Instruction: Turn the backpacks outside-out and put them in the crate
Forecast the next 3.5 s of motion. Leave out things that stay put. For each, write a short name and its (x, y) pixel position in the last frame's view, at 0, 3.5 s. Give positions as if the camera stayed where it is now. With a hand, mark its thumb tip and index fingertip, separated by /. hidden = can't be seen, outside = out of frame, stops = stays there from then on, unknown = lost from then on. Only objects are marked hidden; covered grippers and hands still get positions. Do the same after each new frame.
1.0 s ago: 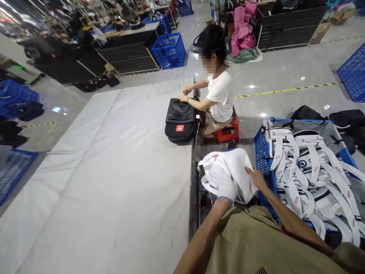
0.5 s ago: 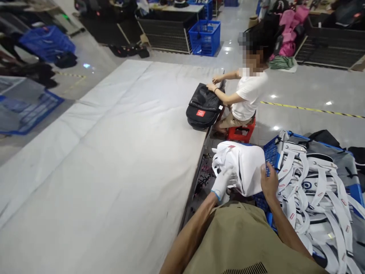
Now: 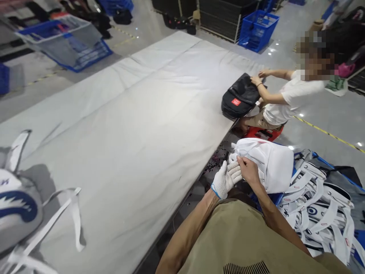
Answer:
white work glove: (226, 178) (126, 254)
left hand: (225, 161)/(239, 163) (166, 222)/(165, 216)
right hand: (238, 155)/(240, 167) (216, 198)/(223, 201)

